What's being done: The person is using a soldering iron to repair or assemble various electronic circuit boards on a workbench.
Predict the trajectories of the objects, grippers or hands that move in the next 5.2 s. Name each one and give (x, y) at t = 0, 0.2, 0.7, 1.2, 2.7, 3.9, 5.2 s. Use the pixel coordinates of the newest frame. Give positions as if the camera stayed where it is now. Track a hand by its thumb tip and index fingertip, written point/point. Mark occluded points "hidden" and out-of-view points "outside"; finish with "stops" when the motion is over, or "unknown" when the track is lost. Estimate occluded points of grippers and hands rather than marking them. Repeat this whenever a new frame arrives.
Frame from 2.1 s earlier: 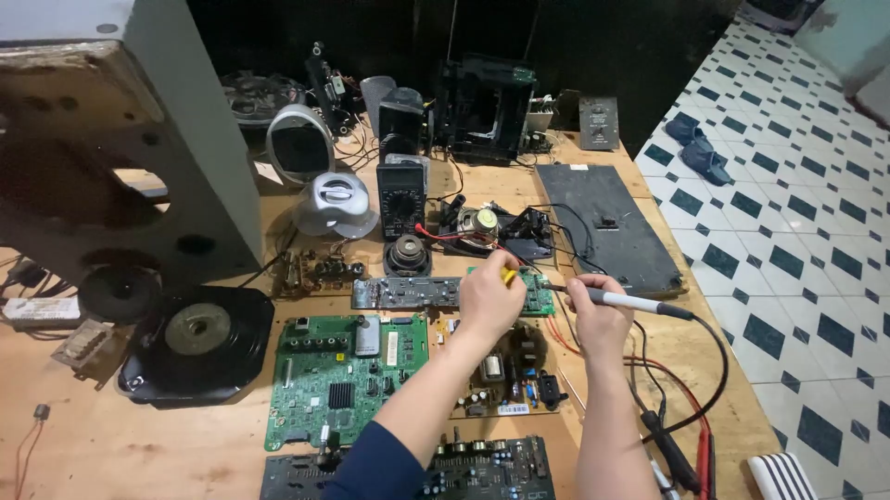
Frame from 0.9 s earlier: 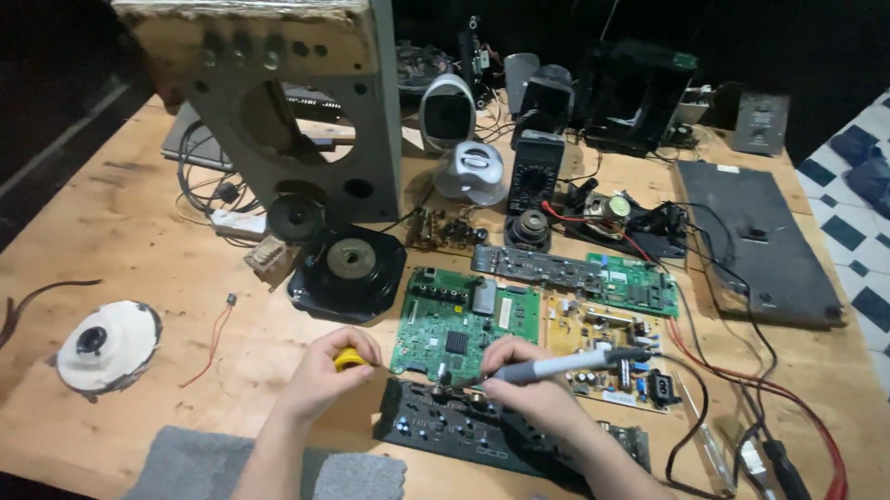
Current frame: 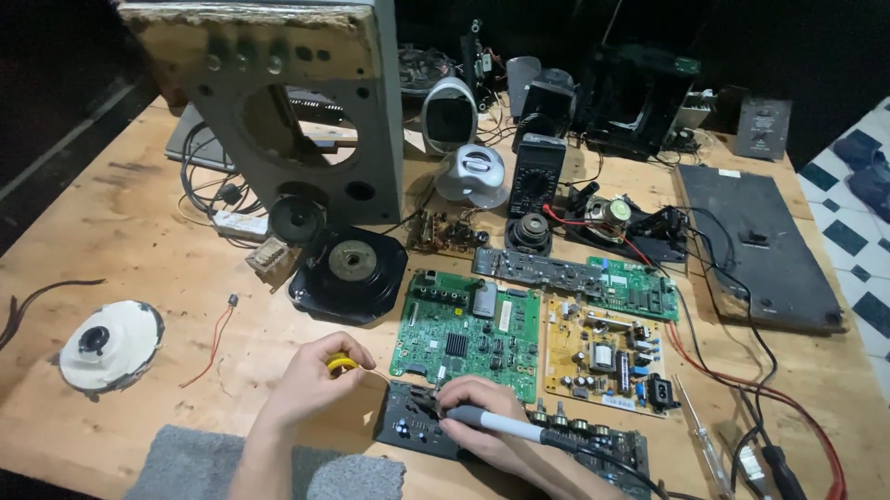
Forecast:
grey and white soldering iron: (501, 424) (502, 424) (504, 419) (504, 420) (511, 421) (522, 415) (518, 416)
yellow spool of solder wire: (341, 364) (342, 365) (336, 362) (338, 366) (348, 369) (350, 370) (358, 374)
left hand: (359, 370)/(364, 370) (358, 371)/(364, 370) (356, 369)/(359, 370) (355, 374)/(360, 375) (364, 377)/(368, 376) (368, 377)/(371, 375) (374, 382)/(377, 381)
right hand: (440, 421)/(442, 412) (441, 420)/(441, 411) (444, 420)/(441, 409) (442, 420)/(440, 409) (448, 414)/(450, 409) (454, 408)/(462, 408) (455, 412)/(461, 411)

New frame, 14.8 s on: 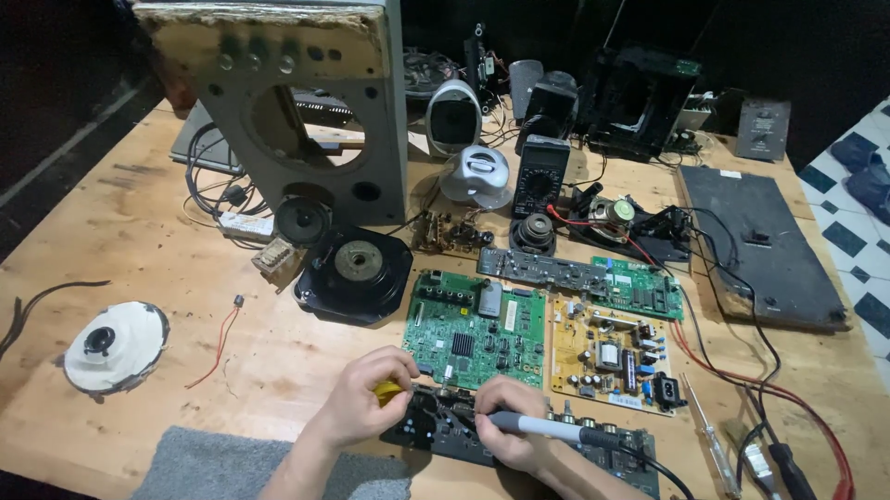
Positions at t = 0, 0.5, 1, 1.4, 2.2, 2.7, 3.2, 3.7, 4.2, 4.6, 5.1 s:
grey and white soldering iron: (537, 426) (551, 416) (542, 422) (545, 421) (546, 418) (549, 415) (554, 414) (553, 417) (553, 418) (555, 419) (561, 415)
yellow spool of solder wire: (387, 389) (389, 390) (390, 390) (395, 393) (396, 394) (398, 396) (401, 397) (404, 400) (405, 399) (406, 402) (415, 407)
left hand: (405, 392)/(404, 395) (407, 394)/(405, 397) (410, 392)/(406, 395) (414, 396)/(408, 398) (416, 399)/(411, 399) (418, 399)/(414, 402) (418, 400)/(414, 404) (424, 404)/(422, 406) (424, 404)/(421, 404) (426, 405)/(422, 407) (438, 410)/(434, 411)
right hand: (476, 415)/(484, 420) (486, 407)/(493, 414) (481, 412)/(489, 419) (485, 413)/(493, 419) (487, 410)/(493, 415) (489, 410)/(495, 416) (493, 407)/(498, 418) (497, 405)/(499, 419) (498, 402)/(498, 418) (502, 405)/(501, 419) (510, 402)/(510, 418)

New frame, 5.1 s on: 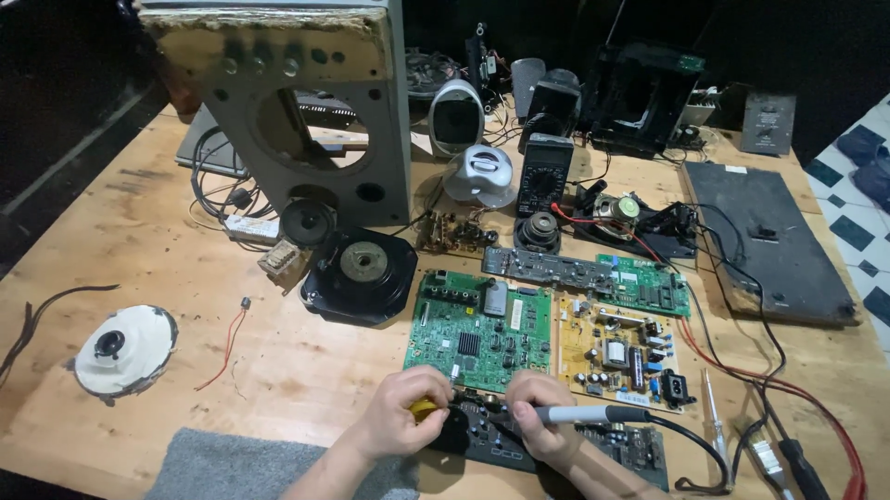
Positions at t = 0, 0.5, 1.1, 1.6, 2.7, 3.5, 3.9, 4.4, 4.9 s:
grey and white soldering iron: (567, 414) (563, 416) (566, 414) (565, 405) (557, 417) (553, 420) (549, 443) (545, 455) (544, 452)
yellow spool of solder wire: (421, 407) (420, 406) (424, 407) (423, 407) (417, 416) (423, 419) (397, 402) (408, 408) (395, 401)
left hand: (443, 410)/(440, 411) (442, 408)/(438, 410) (444, 408)/(441, 409) (444, 410)/(441, 411) (436, 423)/(434, 425) (438, 425)/(436, 427) (415, 408)/(413, 407) (426, 412)/(424, 414) (412, 408)/(411, 409)
right hand: (516, 401)/(516, 417) (512, 403)/(513, 418) (512, 400)/(515, 418) (512, 401)/(516, 420) (500, 419)/(511, 434) (497, 423)/(508, 436) (495, 441)/(496, 445) (495, 451)/(491, 449) (492, 452)/(486, 448)

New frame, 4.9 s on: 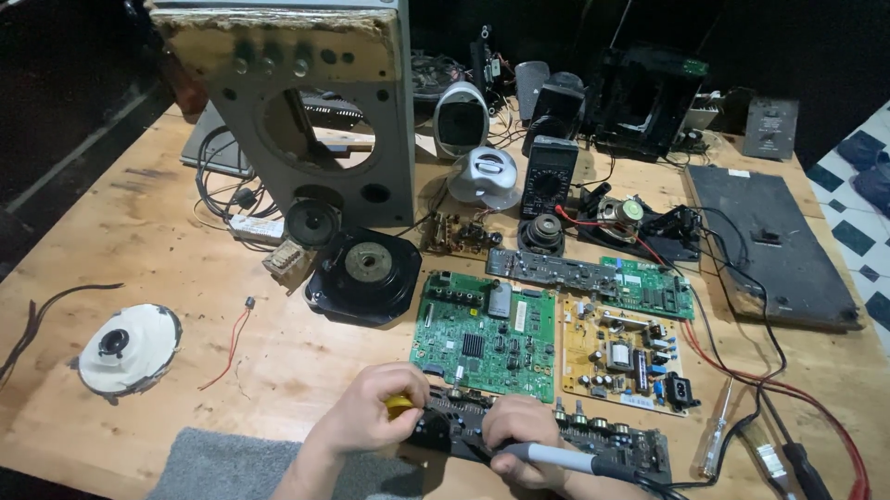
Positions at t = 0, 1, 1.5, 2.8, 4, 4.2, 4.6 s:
grey and white soldering iron: (548, 456) (541, 449) (536, 445) (532, 397) (514, 384) stops
yellow spool of solder wire: (398, 403) (384, 395) (383, 395) (350, 381) (360, 387) stops
left hand: (414, 410)/(414, 412) (398, 403)/(400, 401) (396, 402)/(400, 402) (368, 388)/(368, 390) (376, 394)/(377, 395) stops
right hand: (496, 455)/(489, 451) (480, 448)/(481, 442) (476, 445)/(476, 436) (469, 423)/(473, 401) (462, 406)/(471, 377) (461, 405)/(470, 377) (465, 409)/(470, 387)

